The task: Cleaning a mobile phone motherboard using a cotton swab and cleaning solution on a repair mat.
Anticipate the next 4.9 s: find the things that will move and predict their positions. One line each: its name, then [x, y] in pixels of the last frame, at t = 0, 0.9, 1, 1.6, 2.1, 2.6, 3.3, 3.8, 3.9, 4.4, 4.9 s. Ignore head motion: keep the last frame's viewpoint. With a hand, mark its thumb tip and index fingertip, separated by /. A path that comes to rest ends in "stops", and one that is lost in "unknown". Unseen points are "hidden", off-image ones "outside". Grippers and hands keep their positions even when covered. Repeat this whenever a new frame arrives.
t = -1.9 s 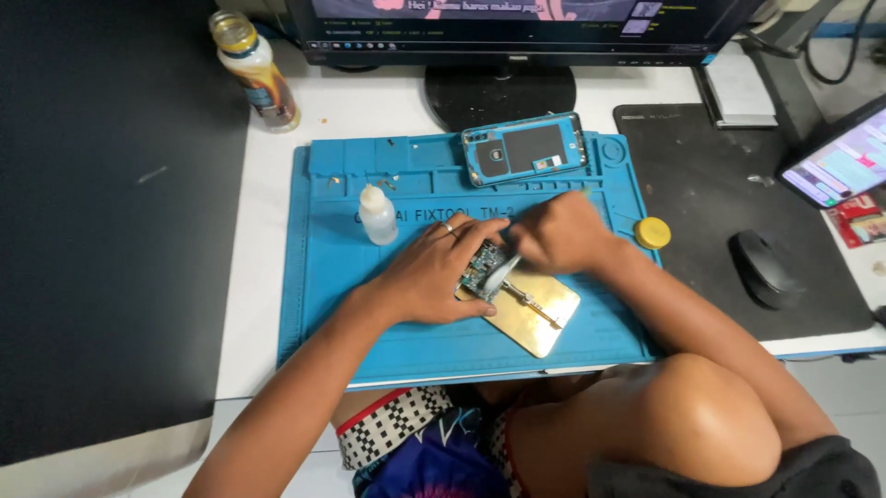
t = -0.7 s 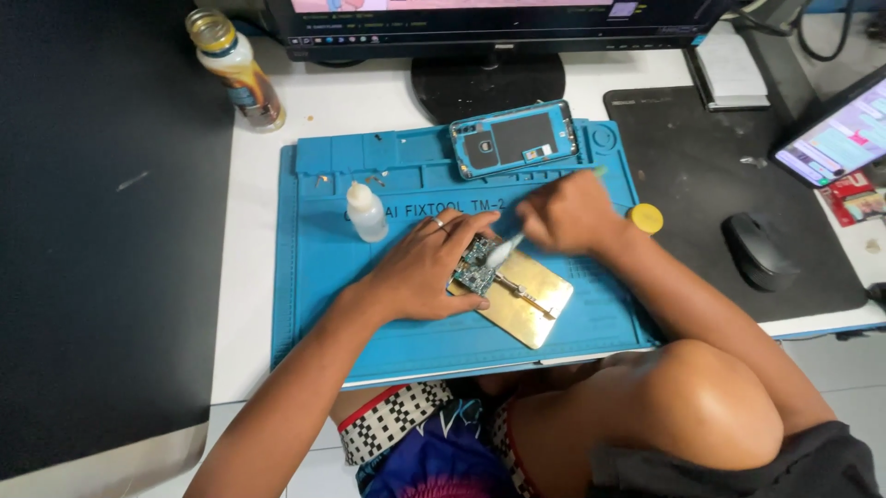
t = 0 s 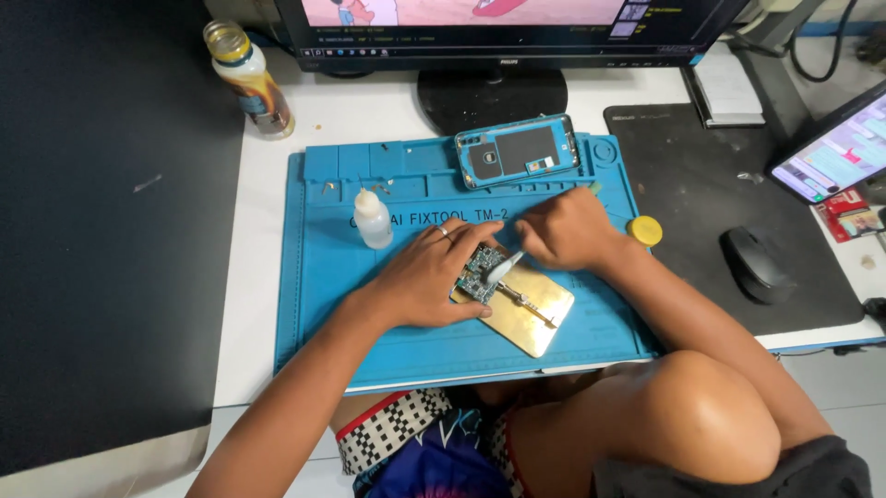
light blue toothbrush: [512, 260] [513, 256] [511, 270] [506, 275] [517, 239] [506, 276] [508, 275] [514, 244] [515, 245] [510, 278] [520, 245]

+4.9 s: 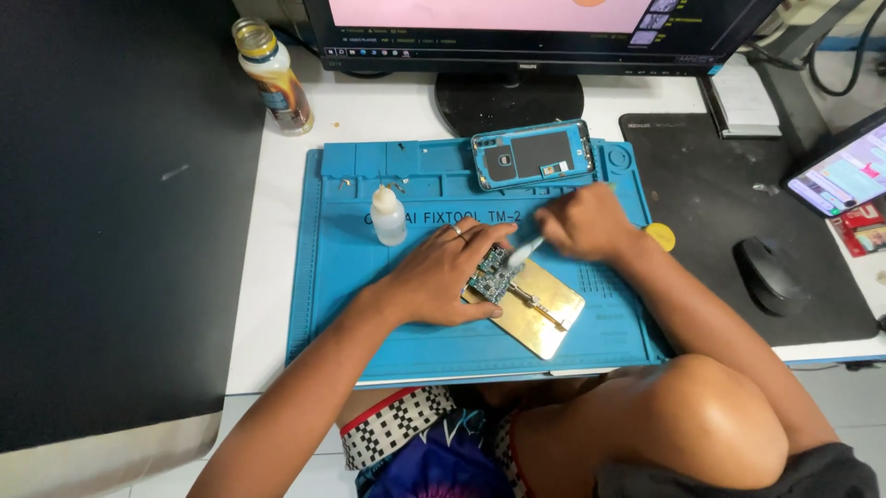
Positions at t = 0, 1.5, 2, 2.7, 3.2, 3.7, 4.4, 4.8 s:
light blue toothbrush: [532, 246] [529, 234] [511, 267] [517, 242] [505, 272] [514, 236] [500, 247] [506, 234]
left hand: [497, 312]/[514, 231] [497, 311]/[515, 229] [493, 312]/[508, 225] [499, 315]/[505, 219] stops
right hand: [528, 226]/[563, 238] [528, 217]/[562, 231] [515, 230]/[550, 242] [522, 219]/[556, 235] [509, 234]/[544, 247] [516, 217]/[550, 234] [498, 223]/[534, 234] [503, 217]/[540, 228]

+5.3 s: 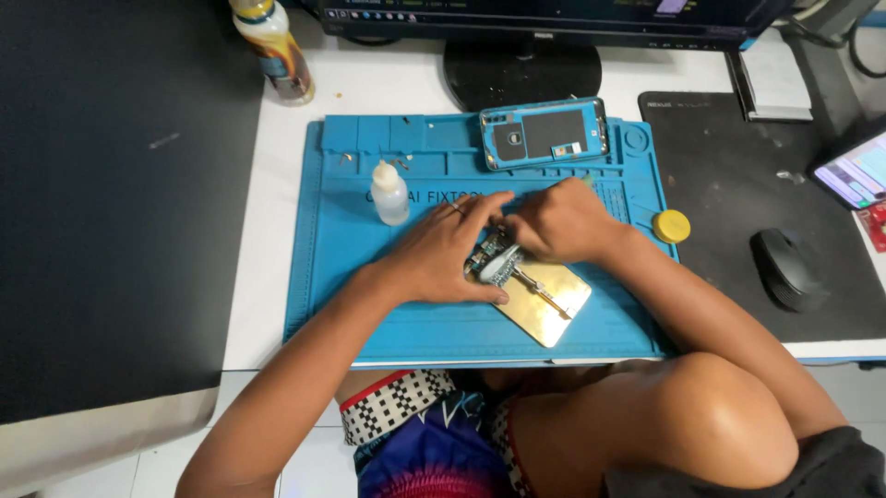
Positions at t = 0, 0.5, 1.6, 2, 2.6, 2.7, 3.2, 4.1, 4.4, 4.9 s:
light blue toothbrush: [508, 253] [524, 217] [511, 236] [506, 263] [512, 256] [516, 245] [515, 262] [522, 252] [525, 251] [536, 235]
right hand: [508, 216]/[547, 227] [523, 197]/[561, 215] [522, 201]/[554, 220] [513, 217]/[552, 231] [520, 210]/[557, 226] [519, 213]/[556, 224] [521, 216]/[560, 227] [524, 213]/[567, 226] [527, 213]/[567, 225] [535, 212]/[575, 223]

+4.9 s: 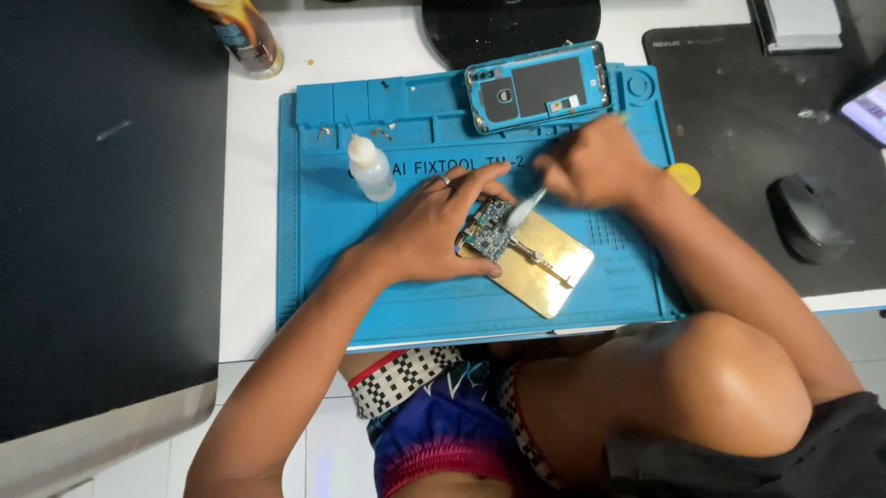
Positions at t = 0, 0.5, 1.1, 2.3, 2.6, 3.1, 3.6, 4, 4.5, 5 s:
light blue toothbrush: [532, 202] [518, 228] [529, 202] [518, 227] [516, 231] [528, 189] [539, 178] [547, 179] [522, 194] [517, 193]
left hand: [493, 275]/[510, 169] [498, 271]/[517, 170] [497, 271]/[519, 170] [498, 273]/[513, 167] [501, 274]/[514, 167] [499, 275]/[513, 168] [498, 276]/[512, 169] [512, 275]/[517, 165] [514, 236]/[520, 186] [510, 222]/[510, 188]
right hand: [530, 176]/[574, 186] [523, 181]/[568, 191] [528, 171]/[576, 186] [521, 186]/[561, 193] [521, 183]/[561, 190] [526, 167]/[567, 178] [552, 141]/[582, 159] [553, 136]/[577, 170] [528, 152]/[553, 205] [521, 158]/[550, 210]

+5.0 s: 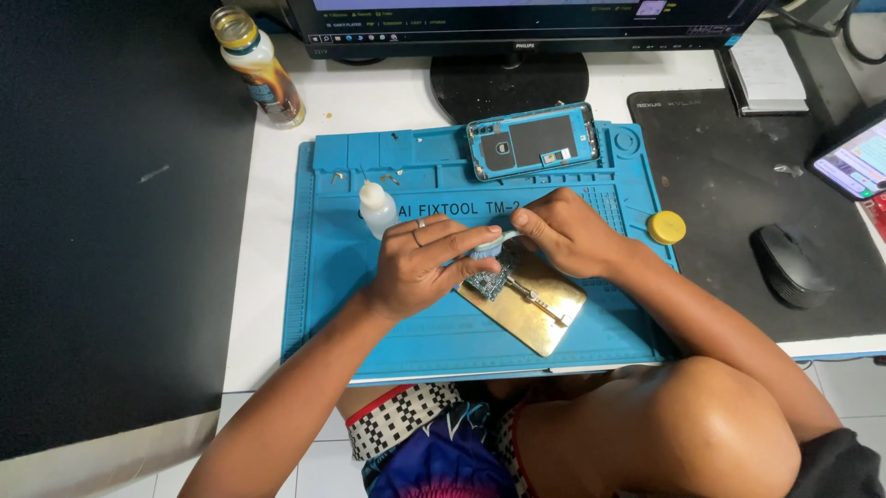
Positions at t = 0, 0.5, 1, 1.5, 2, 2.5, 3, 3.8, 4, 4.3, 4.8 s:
light blue toothbrush: [509, 235] [509, 235] [507, 233] [498, 219] [481, 270] [431, 294] [442, 285] [449, 296] [428, 286] [447, 299] [469, 305]
left hand: [502, 261]/[502, 231] [500, 260]/[502, 230] [499, 259]/[500, 224] [470, 238]/[456, 201] [488, 282]/[499, 279] [426, 316]/[425, 284] [432, 307]/[436, 278] [433, 314]/[424, 301] [421, 304]/[407, 295] [433, 314]/[423, 301] [453, 313]/[445, 299]
right hand: [513, 204]/[542, 252] [512, 208]/[538, 253] [513, 209]/[532, 252] [505, 231]/[519, 231] [508, 267]/[495, 253] [524, 202]/[493, 200] [490, 266]/[456, 224] [506, 256]/[453, 216] [509, 248]/[456, 212] [517, 238]/[460, 206] [507, 256]/[456, 216]

